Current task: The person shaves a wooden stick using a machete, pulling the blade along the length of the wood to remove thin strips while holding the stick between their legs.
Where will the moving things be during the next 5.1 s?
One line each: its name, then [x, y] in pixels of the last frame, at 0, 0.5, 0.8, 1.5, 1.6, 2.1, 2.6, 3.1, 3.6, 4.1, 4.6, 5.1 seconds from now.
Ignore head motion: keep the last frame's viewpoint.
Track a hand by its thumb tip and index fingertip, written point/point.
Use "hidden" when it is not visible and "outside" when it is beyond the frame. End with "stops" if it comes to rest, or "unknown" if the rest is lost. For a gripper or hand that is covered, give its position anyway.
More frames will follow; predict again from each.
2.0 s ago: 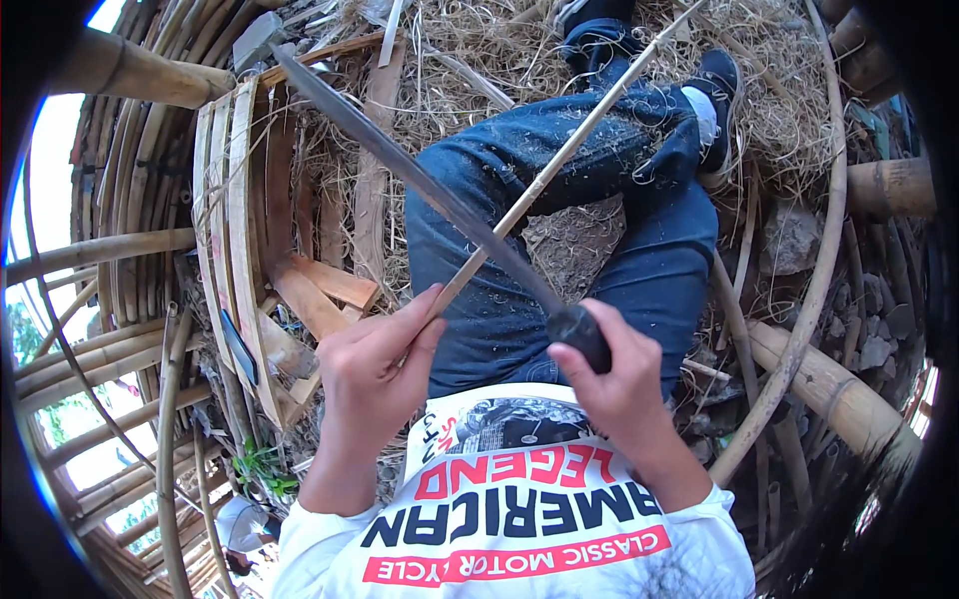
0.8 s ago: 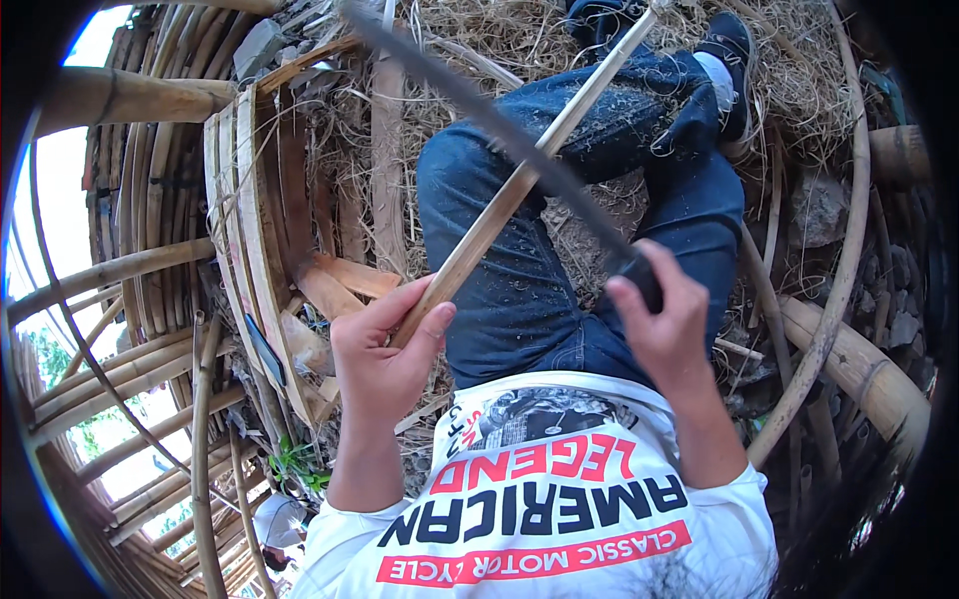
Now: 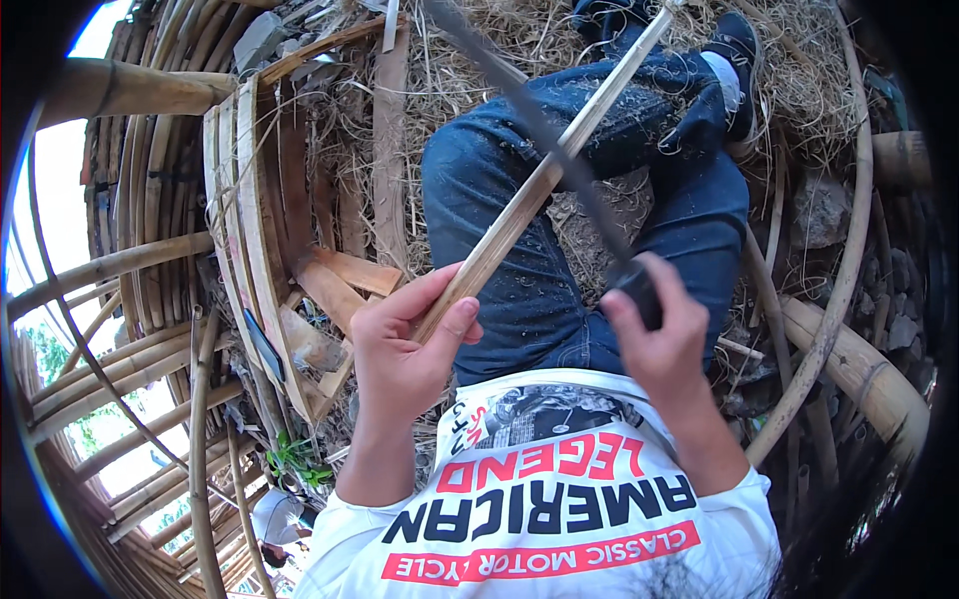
machete with black handle: [551, 145] [537, 163] [608, 124] [614, 127] [505, 180] [488, 234] [494, 191] [500, 153] [597, 142] [603, 134] [526, 160] [411, 248]
flat bamboo stick: [542, 180] [541, 185] [529, 195] [548, 191] [542, 184] [551, 179] [551, 192] [547, 198] [534, 200] [527, 201] [502, 196] [522, 190]
left hand: [471, 298]/[464, 259] [467, 309]/[461, 271] [440, 328]/[437, 292] [469, 322]/[461, 279] [462, 317]/[457, 272] [456, 311]/[465, 275] [438, 322]/[462, 289] [428, 324]/[463, 296] [411, 331]/[444, 300] [394, 342]/[426, 310] [361, 333]/[392, 308] [392, 337]/[418, 316]
right hand: [601, 292]/[630, 259] [594, 298]/[626, 257] [654, 240]/[675, 216] [638, 265]/[657, 239] [580, 320]/[607, 279] [562, 343]/[590, 293] [572, 335]/[605, 285] [608, 282]/[643, 239] [627, 262]/[653, 234] [637, 248]/[667, 219] [614, 271]/[641, 234] [545, 334]/[569, 280]

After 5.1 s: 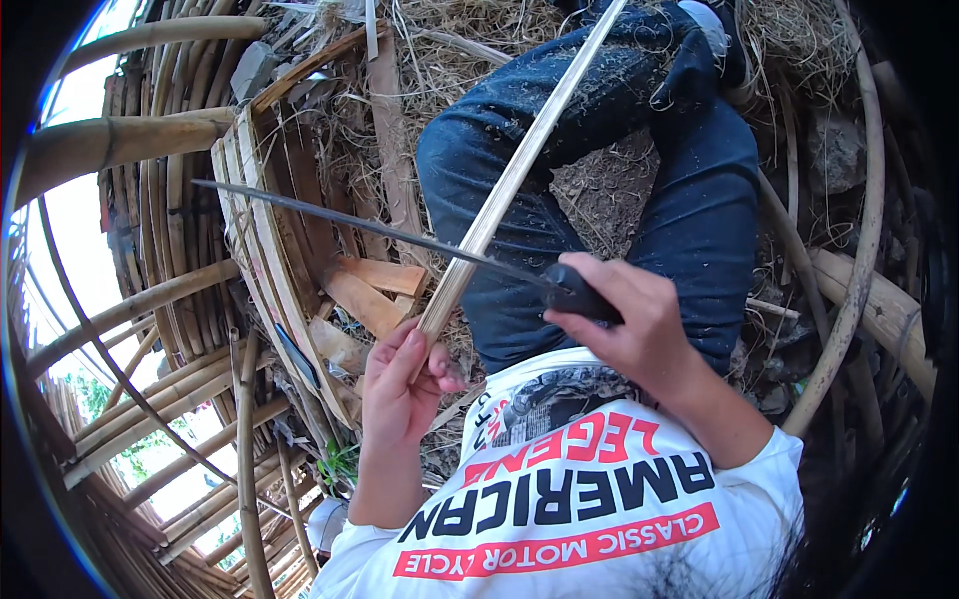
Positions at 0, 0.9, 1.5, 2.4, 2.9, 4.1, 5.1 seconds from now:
machete with black handle: [412, 240] [536, 113] [532, 130] [493, 221] [489, 187] [583, 132] [614, 110]
flat bamboo stick: [518, 169] [494, 191] [510, 193] [531, 185] [523, 190] [517, 195] [496, 196]
left hand: [407, 329]/[432, 307] [405, 351]/[404, 320] [420, 344]/[421, 319] [448, 334]/[450, 306] [436, 342]/[437, 324] [443, 337]/[436, 325] [415, 343]/[395, 342]
right hand: [558, 311]/[573, 253] [637, 230]/[657, 192] [646, 252]/[670, 206] [585, 332]/[609, 274] [630, 301]/[656, 252] [646, 289]/[674, 244] [675, 251]/[698, 208]

